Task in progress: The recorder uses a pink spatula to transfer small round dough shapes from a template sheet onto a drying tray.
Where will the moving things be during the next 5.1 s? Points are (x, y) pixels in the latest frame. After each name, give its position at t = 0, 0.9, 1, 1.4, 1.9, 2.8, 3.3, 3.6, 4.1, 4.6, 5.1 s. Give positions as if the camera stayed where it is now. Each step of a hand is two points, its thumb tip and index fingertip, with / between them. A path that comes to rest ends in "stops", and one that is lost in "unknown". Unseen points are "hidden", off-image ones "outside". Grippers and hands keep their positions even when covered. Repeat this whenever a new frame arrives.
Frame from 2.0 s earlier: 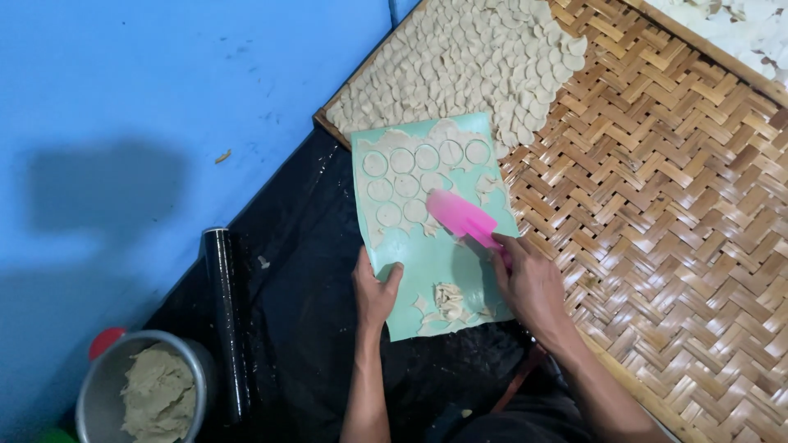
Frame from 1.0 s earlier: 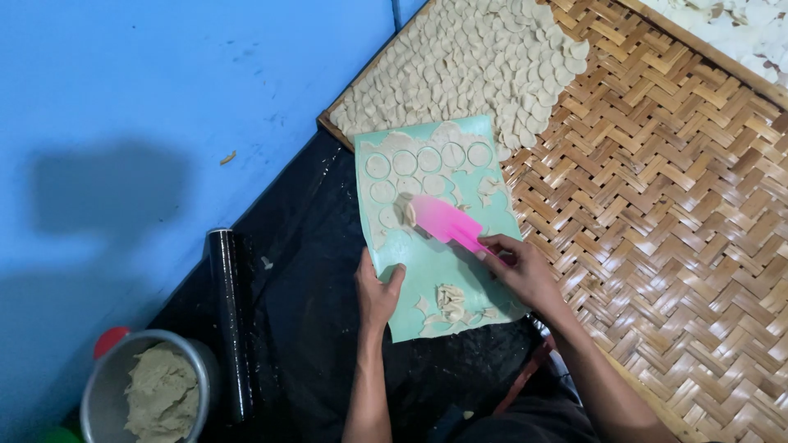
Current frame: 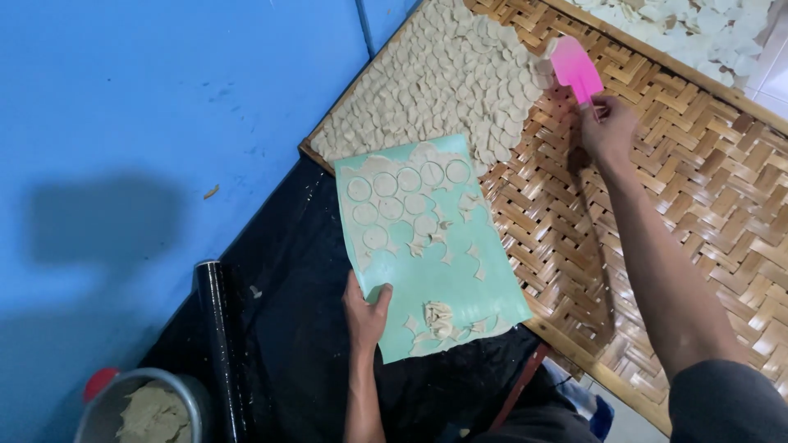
pink spatula: (576, 69) (564, 59) (524, 100) (421, 231) (414, 238) (445, 197) (565, 57) (559, 54) (565, 44) (432, 223) (407, 217)
round dough piece: (552, 49) (534, 60) (534, 60) (534, 60) (534, 60) (534, 60) hidden hidden hidden hidden hidden
round dough piece: (376, 237) (376, 237) (376, 237) (376, 237) (376, 237) (407, 183) (544, 38) (535, 40) (533, 60) stops
right hand: (586, 103)/(590, 101) (584, 107)/(585, 89) (550, 143)/(553, 127) (460, 263)/(455, 246) (448, 267)/(446, 252) (478, 231)/(474, 225) (577, 92)/(585, 87) (573, 83)/(578, 78) (588, 79)/(586, 61) (472, 252)/(467, 238) (439, 249)/(437, 231)

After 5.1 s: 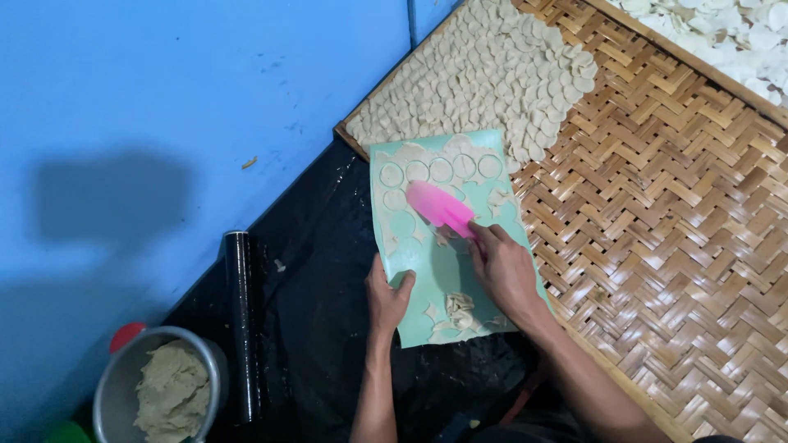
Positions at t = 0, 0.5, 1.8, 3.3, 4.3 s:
pink spatula: (441, 208) (433, 210) (612, 61) (472, 209) (452, 203)
round dough piece: (394, 199) (394, 199) (583, 42) hidden hidden
right hand: (470, 244)/(470, 225) (461, 240)/(461, 224) (619, 97)/(627, 91) (505, 245)/(504, 229) (477, 236)/(482, 223)

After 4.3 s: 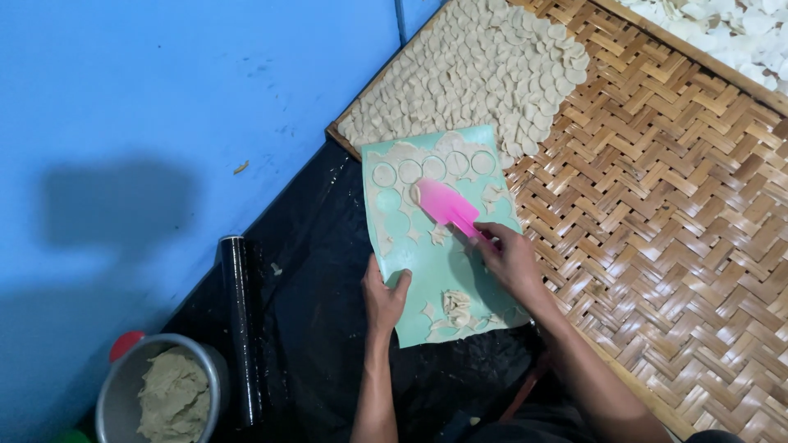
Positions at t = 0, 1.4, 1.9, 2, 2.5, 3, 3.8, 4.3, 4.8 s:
pink spatula: (448, 206) (601, 27) (601, 16) (598, 13) (510, 143) (486, 199) (474, 199) (467, 200) (475, 190)
round dough piece: (417, 193) (577, 8) (572, 5) (560, 11) stops
round dough piece: (442, 189) (442, 189) (442, 189) (442, 189) (442, 189) (442, 189) (442, 186) (435, 181) (444, 170)
right hand: (474, 238)/(478, 225) (610, 60)/(618, 53) (617, 49)/(621, 35) (624, 49)/(621, 27) (542, 182)/(539, 170) (513, 236)/(516, 219) (500, 232)/(503, 220) (498, 234)/(491, 229) (506, 227)/(493, 222)

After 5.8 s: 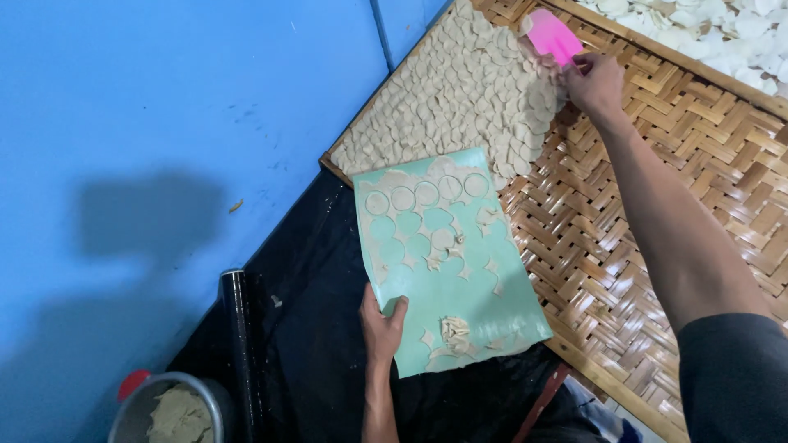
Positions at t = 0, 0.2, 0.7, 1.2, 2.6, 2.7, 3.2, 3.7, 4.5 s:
pink spatula: (554, 38) (560, 38) (559, 29) (485, 215) (484, 244) (480, 245) (475, 248) (473, 253) (456, 282)
round dough piece: (442, 240) (442, 240) (442, 240) (442, 240) (442, 240) (442, 240) (442, 242) (443, 247) (423, 280)
right hand: (571, 67)/(575, 59) (575, 64)/(578, 54) (585, 68)/(584, 45) (522, 247)/(520, 232) (516, 282)/(516, 265) (514, 281)/(514, 264) (509, 283)/(509, 270) (513, 288)/(506, 285) (502, 305)/(495, 305)

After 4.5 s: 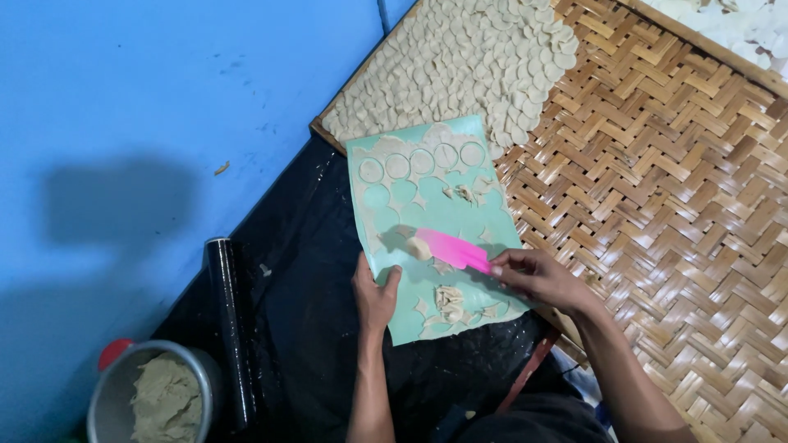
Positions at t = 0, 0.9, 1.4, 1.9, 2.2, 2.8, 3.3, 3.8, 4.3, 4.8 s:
pink spatula: (452, 251) (579, 55) (598, 27) (608, 16) (519, 141) (449, 182) (445, 177) (438, 179) (450, 170) (436, 177)
round dough piece: (419, 249) (557, 29) (569, 8) (566, 16) (566, 16) hidden hidden hidden hidden hidden
right hand: (497, 275)/(489, 276) (588, 95)/(591, 91) (608, 56)/(614, 56) (627, 64)/(628, 44) (549, 182)/(551, 168) (476, 219)/(477, 201) (470, 210)/(472, 197) (465, 215)/(464, 203) (475, 216)/(472, 205) (466, 218)/(466, 197)

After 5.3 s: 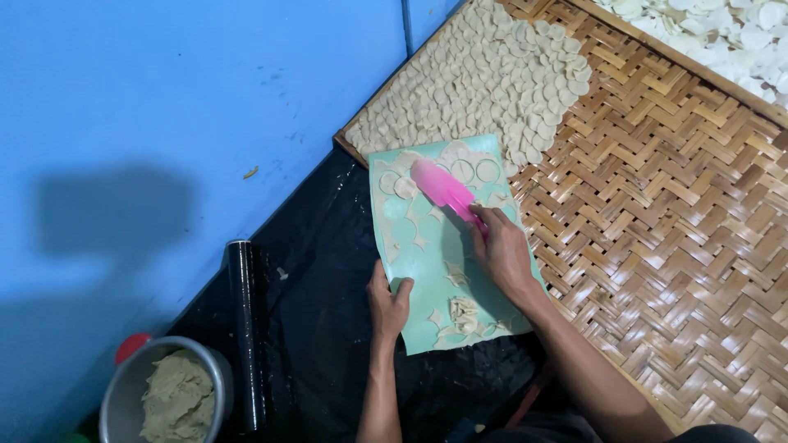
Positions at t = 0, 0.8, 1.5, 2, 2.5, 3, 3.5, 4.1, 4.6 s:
pink spatula: (443, 188) (439, 195) (448, 210) (450, 205) (431, 194) (416, 197) (563, 102) (617, 64) (555, 125)
round dough piece: (405, 188) (404, 189) (410, 207) stops
round dough piece: (389, 182) (389, 182) (389, 182) (389, 182) (389, 182) (382, 188) (533, 80) (587, 49) (580, 51)
right hand: (472, 225)/(472, 207) (469, 230)/(465, 211) (481, 240)/(479, 224) (483, 243)/(482, 223) (464, 227)/(462, 210) (448, 227)/(448, 212) (575, 139)/(583, 132) (628, 97)/(635, 86) (572, 167)/(580, 154)

